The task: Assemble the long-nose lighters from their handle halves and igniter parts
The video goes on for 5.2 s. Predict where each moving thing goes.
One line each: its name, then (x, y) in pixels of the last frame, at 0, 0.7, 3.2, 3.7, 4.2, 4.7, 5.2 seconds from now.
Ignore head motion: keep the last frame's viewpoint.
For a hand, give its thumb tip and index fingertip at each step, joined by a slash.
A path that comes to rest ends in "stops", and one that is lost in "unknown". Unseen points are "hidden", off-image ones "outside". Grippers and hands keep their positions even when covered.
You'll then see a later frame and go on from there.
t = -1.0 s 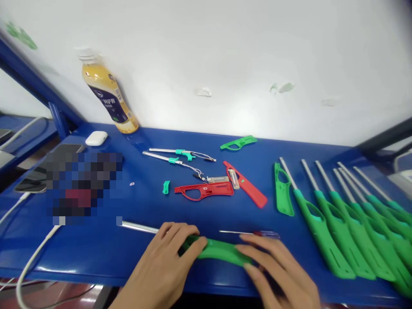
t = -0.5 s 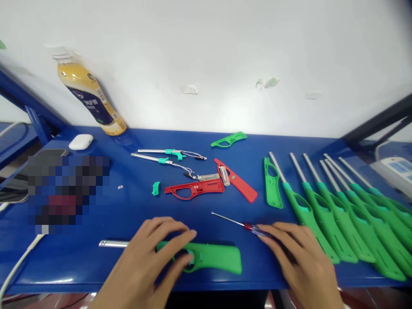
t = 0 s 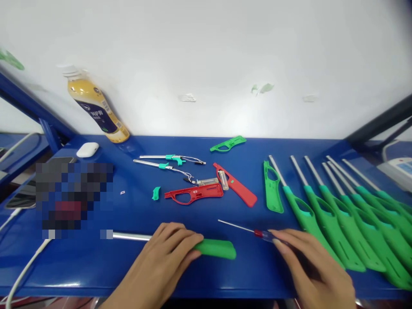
green long-nose lighter: (180, 243) (181, 223) (181, 223) (180, 222) (180, 222) (179, 221) (177, 229)
small screwdriver with purple-red handle: (256, 232) (259, 232) hidden hidden (233, 247) (225, 239) (226, 242)
left hand: (198, 252)/(206, 239) (189, 182)/(192, 184) (223, 279)/(225, 283) (219, 247)/(230, 249) (217, 240)/(226, 244) (217, 242)/(225, 240) (217, 248)/(227, 238)

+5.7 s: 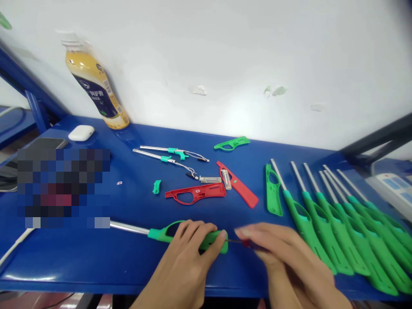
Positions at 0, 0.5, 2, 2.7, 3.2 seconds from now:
green long-nose lighter: (171, 233) (166, 238) stops
small screwdriver with purple-red handle: (245, 243) (241, 245) (240, 242) (236, 243) (236, 242)
right hand: (260, 240)/(246, 234) (243, 247)/(238, 237) (250, 242)/(243, 232) (242, 246)/(239, 240) (256, 246)/(236, 231)

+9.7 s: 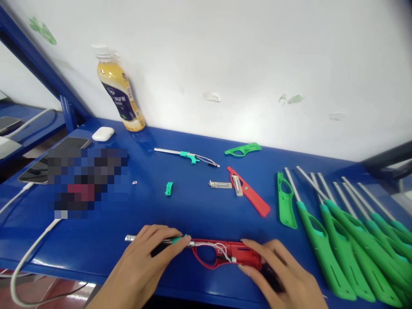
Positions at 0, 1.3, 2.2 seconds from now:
small screwdriver with purple-red handle: (274, 281) (274, 238) (280, 261)
metal nozzle tube with teal collar and wires: (177, 240) (164, 219) (167, 220)
left hand: (163, 246)/(190, 239) (161, 227)/(175, 216) (154, 209)/(168, 199)
right hand: (247, 268)/(243, 241) (261, 229)/(251, 207) (229, 188)/(214, 185)

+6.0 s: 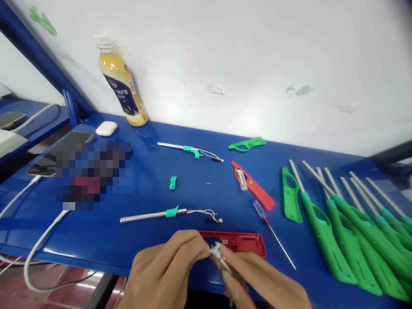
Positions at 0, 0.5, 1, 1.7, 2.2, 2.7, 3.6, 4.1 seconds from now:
metal nozzle tube with teal collar and wires: (172, 212) (172, 212) (172, 212) (175, 216) (186, 235) (191, 240) (191, 241) (195, 239)
small clear gas tank: hidden hidden (252, 243) (270, 246) (238, 279) (254, 288) (253, 304) (247, 297)
left hand: (179, 252)/(204, 253) (179, 255)/(200, 247) (190, 230)/(201, 221) (175, 219)/(182, 211) (166, 242)/(197, 236) (160, 251)/(196, 238) (167, 257)/(204, 242) (181, 256)/(210, 241)

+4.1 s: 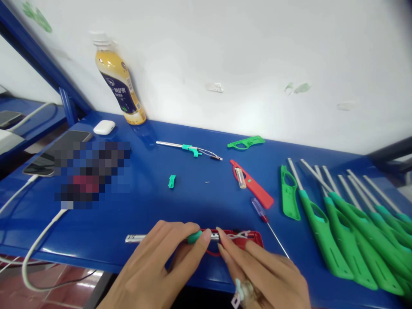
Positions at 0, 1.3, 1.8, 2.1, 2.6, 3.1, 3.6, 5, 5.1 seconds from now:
red handle half with open inner side: (229, 239) (229, 239) (229, 239) (229, 239) (229, 239) (199, 238) (221, 243) (225, 242) (225, 242)
metal nozzle tube with teal collar and wires: (194, 237) (206, 252) (202, 247) (202, 243) (196, 248) (166, 240) (163, 233) (166, 235) (167, 234)
small clear gas tank: (245, 293) (270, 272) (259, 278) (251, 281) (238, 287) (210, 261) (256, 258) (257, 266) (256, 268)
left hand: (180, 254)/(208, 239) (195, 268)/(220, 259) (191, 278)/(213, 251) (186, 275)/(212, 250) (165, 264)/(197, 246) (150, 253)/(183, 237) (156, 239)/(179, 227) (155, 243)/(182, 228) (156, 243)/(183, 228)
right hand: (233, 252)/(220, 232) (234, 249)/(227, 251) unknown

